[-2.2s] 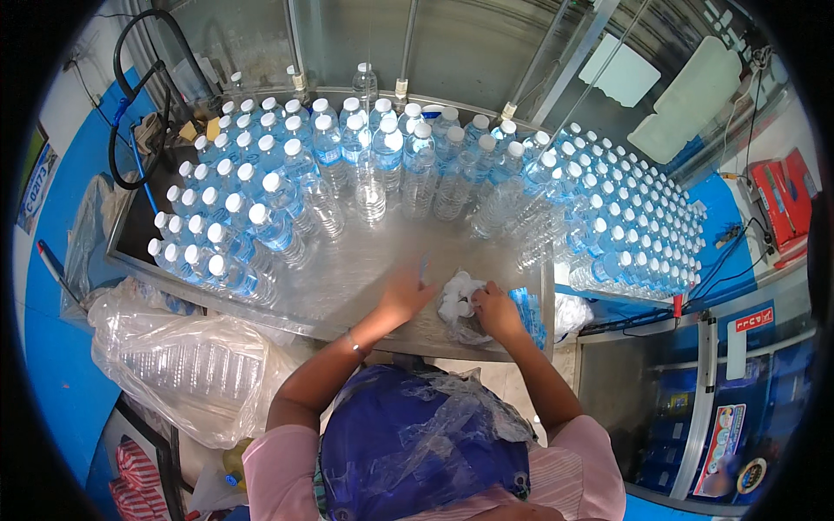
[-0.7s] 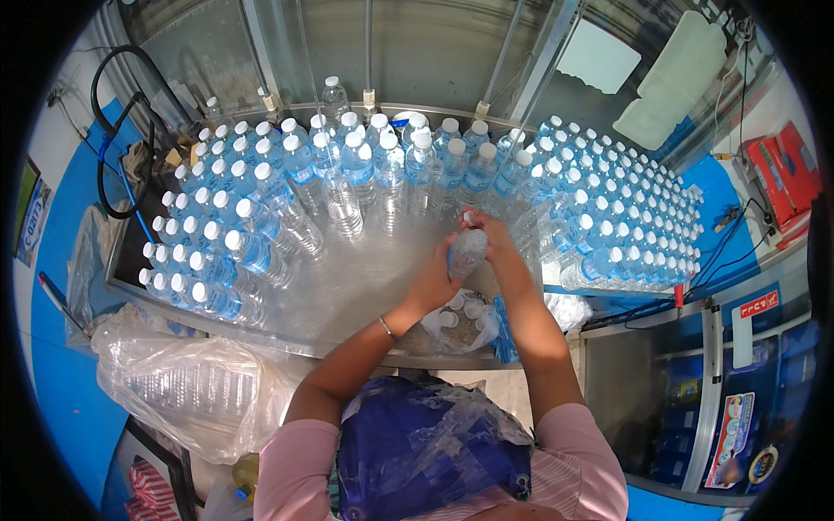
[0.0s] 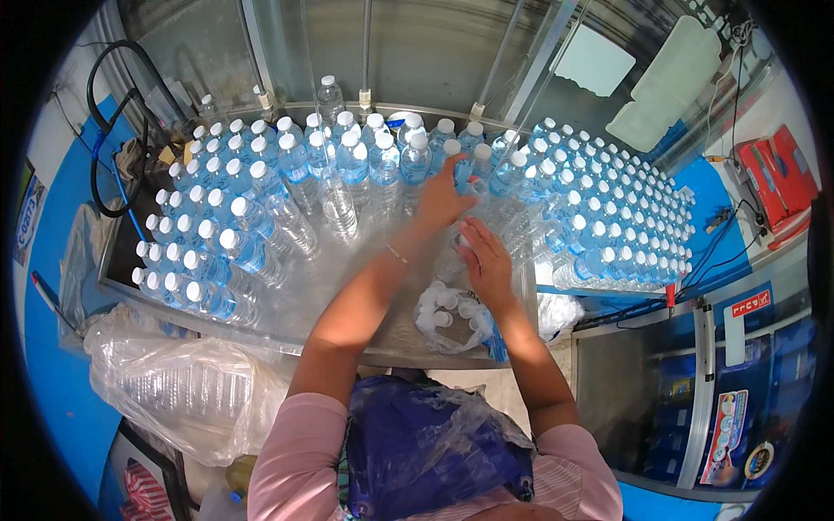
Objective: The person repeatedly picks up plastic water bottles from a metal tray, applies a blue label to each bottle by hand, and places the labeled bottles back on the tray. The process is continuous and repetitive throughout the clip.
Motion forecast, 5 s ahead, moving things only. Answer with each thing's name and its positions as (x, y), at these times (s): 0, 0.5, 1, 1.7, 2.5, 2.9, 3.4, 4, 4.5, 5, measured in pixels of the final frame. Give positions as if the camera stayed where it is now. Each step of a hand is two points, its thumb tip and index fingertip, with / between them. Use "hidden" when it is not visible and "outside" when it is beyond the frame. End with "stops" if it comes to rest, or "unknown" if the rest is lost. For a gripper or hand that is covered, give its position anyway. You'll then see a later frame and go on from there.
clear plastic water bottle: (452, 258) (456, 251) (439, 251) (267, 289) (257, 292) (257, 292) (257, 292) (252, 270) (280, 292) (289, 356)
clear unlabeled plastic bottle: hidden hidden (491, 202) (459, 231) (486, 211) (469, 220) stops
blue label sleeve: (464, 177) (460, 184) (429, 260) (278, 301) (336, 319) (356, 298) (302, 303) (271, 271) (290, 285) (305, 340)
white bottle cap: (464, 240) (471, 233) (450, 234) (258, 267) (248, 270) (248, 270) (248, 270) (261, 258) (272, 247) (285, 281)
left hand: (475, 200)/(461, 156) (461, 206)/(460, 167) (438, 276)/(421, 239) (295, 307)/(261, 292) (327, 304)/(340, 299) (339, 289)/(348, 280) (289, 293)/(297, 288) (287, 282)/(242, 250) (313, 317)/(276, 278) (269, 378)/(325, 340)
right hand: (461, 249)/(460, 224) (476, 213)/(492, 182) (476, 204)/(501, 177) (480, 212)/(467, 218) (470, 212)/(501, 189) (365, 288)/(368, 271) (301, 299)/(304, 288) (270, 272)/(258, 264) (274, 252)/(263, 238) (289, 262)/(293, 258)

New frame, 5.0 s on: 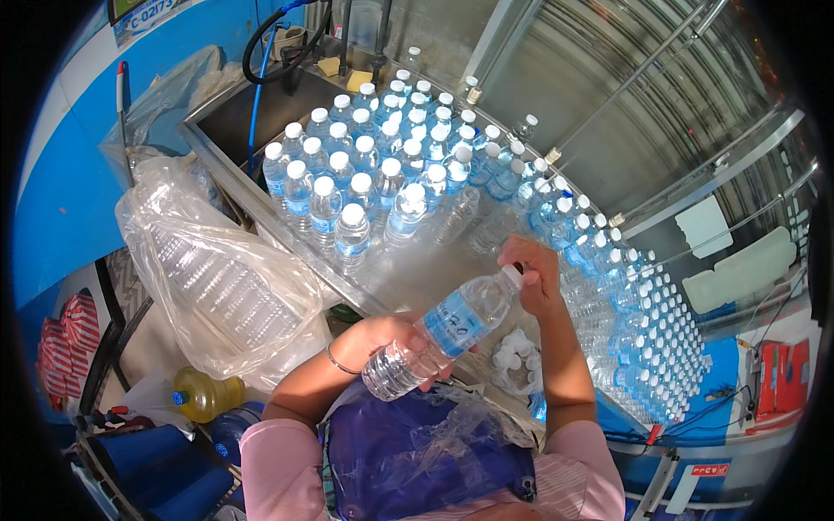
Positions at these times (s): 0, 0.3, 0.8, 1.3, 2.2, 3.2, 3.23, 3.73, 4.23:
clear plastic water bottle: (443, 332) (443, 327) (435, 298) (385, 244) (386, 234) stops
clear plastic water bottle: (456, 215) (456, 215) (456, 215) (456, 215) (456, 215) (456, 215) (456, 215) (469, 222) (473, 274)
blue label sleeve: (455, 324) (455, 318) (434, 303) (384, 243) stops
white bottle cap: (512, 276) (498, 269) (467, 256) (439, 239) (391, 213) stops
white bottle cap: hidden hidden hidden hidden hidden (516, 363) (517, 362) (494, 269) (490, 228)
left hand: (421, 343)/(470, 333) (438, 359)/(456, 321) (428, 338)/(416, 292) (399, 308)/(394, 283) (488, 317)/(495, 297) (500, 248)/(487, 215) (501, 245)/(487, 212) (489, 248)/(474, 210) (486, 294)/(482, 254)
right hand: (516, 263)/(496, 256) (498, 254)/(488, 261) (459, 245)/(463, 251) (381, 230)/(392, 216) (506, 369)/(513, 358) (526, 356)/(529, 355) (526, 350)/(529, 348) (493, 264)/(488, 261) (489, 223)/(481, 215)

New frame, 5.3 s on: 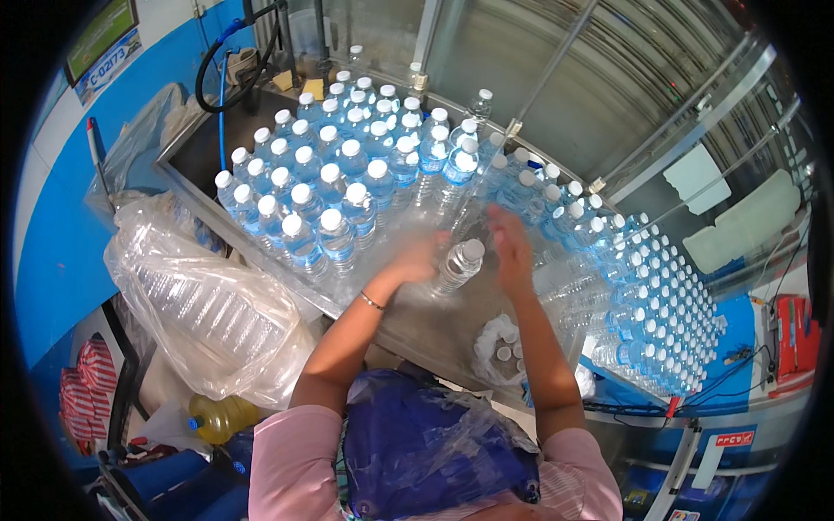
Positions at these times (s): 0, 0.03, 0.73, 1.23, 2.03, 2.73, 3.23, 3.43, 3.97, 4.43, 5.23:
clear plastic water bottle: (459, 266) (458, 263) (359, 273) (366, 272) (378, 270) (437, 342) (462, 368) (468, 365) (508, 286) (516, 281) (524, 272)
clear unlabeled plastic bottle: hidden hidden (463, 203) (468, 221) (464, 207) hidden hidden hidden hidden hidden hidden
blue label sleeve: hidden hidden hidden hidden hidden hidden hidden hidden (547, 360) (543, 361) (531, 270)
white bottle cap: (473, 249) (473, 247) (350, 257) (364, 254) (380, 249) (501, 292) (543, 339) (544, 336) (529, 271) (532, 263) (539, 264)
left hand: (445, 263)/(448, 223) (442, 273)/(450, 230) (374, 295)/(344, 266) (379, 293)/(351, 259) (387, 292)/(361, 261) (435, 356)/(470, 334) (441, 372)/(491, 375) (462, 390)/(493, 365) (509, 308)/(507, 264) (508, 336)/(506, 315) (529, 287)/(538, 236)
right hand: (485, 232)/(491, 207) (491, 221)/(500, 195) (460, 194)/(492, 167) (475, 204)/(457, 212) (454, 202)/(490, 175) (511, 278)/(494, 269) (555, 339)/(534, 322) (548, 315)/(538, 323) (559, 353)/(564, 347) (551, 351)/(556, 341) (543, 279)/(543, 269)

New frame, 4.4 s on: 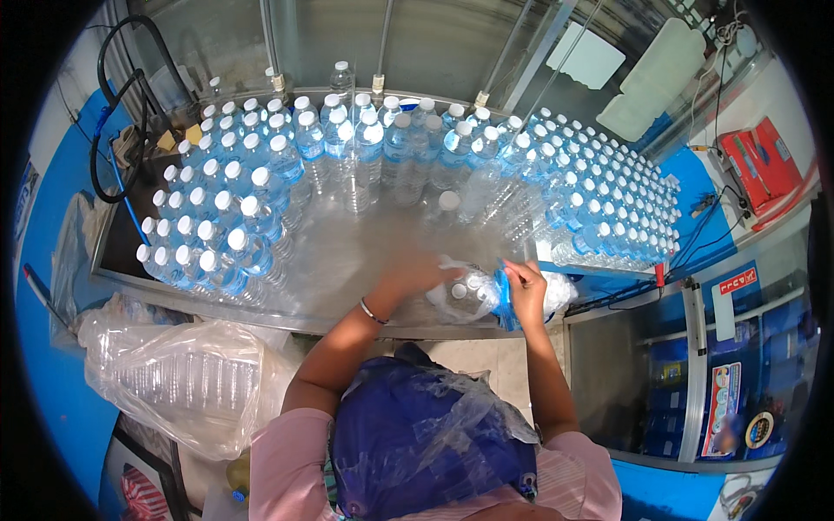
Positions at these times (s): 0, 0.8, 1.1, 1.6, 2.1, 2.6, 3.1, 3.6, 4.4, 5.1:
clear plastic water bottle: (440, 224) (443, 212) (444, 214) (377, 211) (336, 173) (337, 159) hidden hidden hidden hidden
clear plastic water bottle: hidden hidden hidden hidden hidden hidden hidden hidden (474, 191) (474, 214)
blue label sleeve: (503, 287) (443, 206) (439, 214) (371, 213) (326, 173) (322, 162) hidden hidden hidden hidden
white bottle cap: (448, 201) (455, 198) (458, 197) (397, 181) hidden hidden hidden hidden hidden hidden
white bottle cap: hidden hidden hidden hidden hidden hidden hidden hidden (458, 300) (467, 237)
left hand: (457, 278)/(447, 260) (451, 222)/(435, 172) (448, 237)/(430, 188) (375, 267)/(349, 234) (235, 394)/(229, 391) (286, 392)/(283, 384) (278, 390)/(262, 377) (253, 391)/(229, 380) (456, 242)/(451, 196) (468, 237)/(459, 198)
right hand: (506, 274)/(507, 263) (457, 208)/(453, 200) (447, 206)/(451, 192) (377, 197)/(387, 180) (320, 147)/(334, 138) (324, 152)/(327, 117) (434, 255)/(433, 244) (472, 290)/(472, 281) (462, 303)/(465, 291) (475, 220)/(469, 215)

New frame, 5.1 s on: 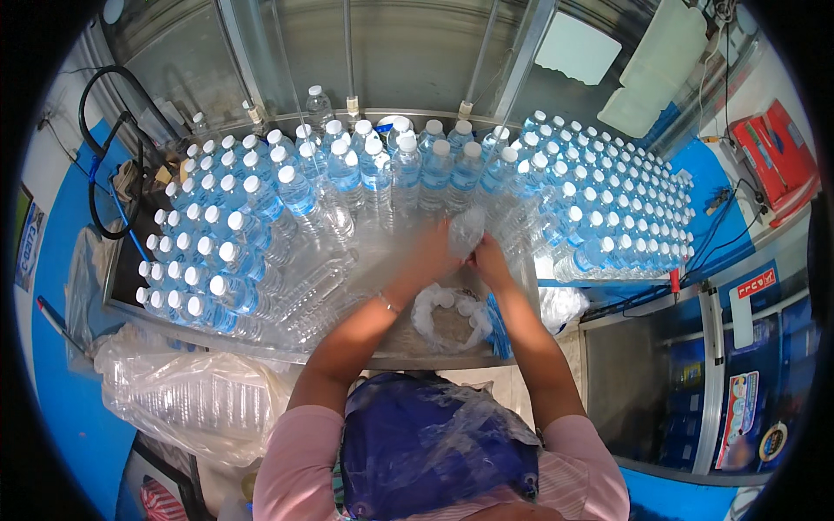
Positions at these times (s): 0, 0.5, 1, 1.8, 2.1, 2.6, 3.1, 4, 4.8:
clear plastic water bottle: (467, 234) (455, 257) (453, 255) (459, 254) (396, 209) (396, 206) (394, 208) (399, 208) (418, 215)
clear unlabeled plastic bottle: hidden hidden hidden hidden (472, 213) (461, 220) (501, 230) (470, 215) (466, 219)
white bottle cap: (457, 260) (463, 214) (460, 237) (462, 238) (391, 192) (392, 188) (390, 189) (400, 189) (423, 187)
left hand: (458, 261)/(447, 220) (404, 229)/(373, 202) (423, 230)/(412, 210) (459, 284)/(445, 236) (408, 237)/(373, 203) (406, 235)/(371, 201) (408, 234)/(373, 201) (415, 232)/(382, 200) (481, 302)/(485, 281)
right hand: (468, 240)/(463, 235) (468, 211)/(459, 204) (465, 251)/(459, 225) (468, 197)/(492, 165) (466, 204)/(492, 175) (462, 203)/(489, 171) (495, 220)/(469, 228) (463, 214)/(496, 184) (495, 289)/(496, 281)

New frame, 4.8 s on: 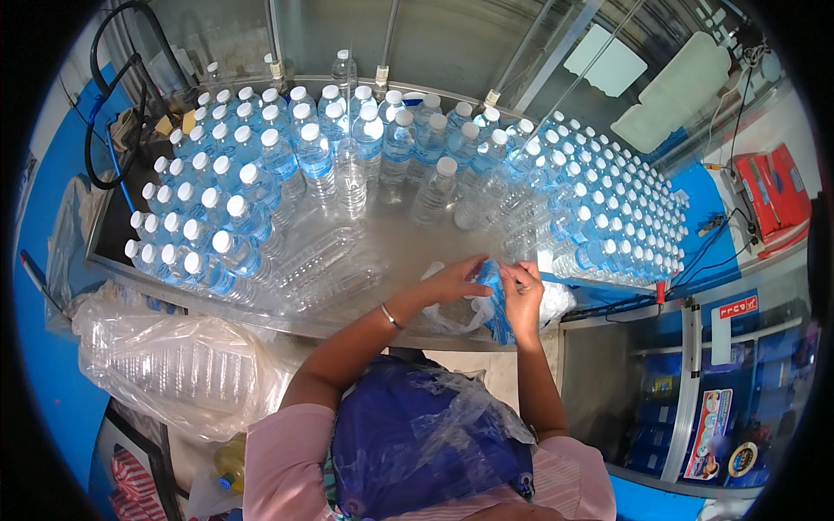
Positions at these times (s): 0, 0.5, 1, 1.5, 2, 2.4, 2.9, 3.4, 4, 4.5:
clear plastic water bottle: (435, 191) (435, 191) (436, 183) (433, 193) (425, 255) (384, 335) (399, 366) (509, 280) (584, 127) (581, 134)
blue label sleeve: (490, 277) (443, 246) (436, 174) (429, 193) (417, 254) (375, 340) (397, 372) (519, 281) (588, 134) (583, 140)
white bottle cap: (446, 165) (446, 165) (449, 165) (447, 172) (462, 196) (463, 268) (481, 305) hidden hidden hidden
left hand: (487, 286)/(491, 266) (453, 252)/(441, 245) (452, 193)/(431, 149) (441, 215)/(425, 174) (436, 301)/(441, 262) (389, 376)/(416, 326) (400, 394)/(423, 355) (471, 316)/(462, 267) (351, 315)/(333, 278) (340, 295)/(328, 257)
right hand: (501, 275)/(503, 268) (454, 251)/(457, 248) (452, 170)/(449, 158) (440, 179)/(440, 158) (471, 200)/(462, 185) (451, 271)/(462, 279) (473, 296)/(482, 308) (557, 251)/(554, 253) (602, 143)/(604, 152) (599, 149)/(608, 148)

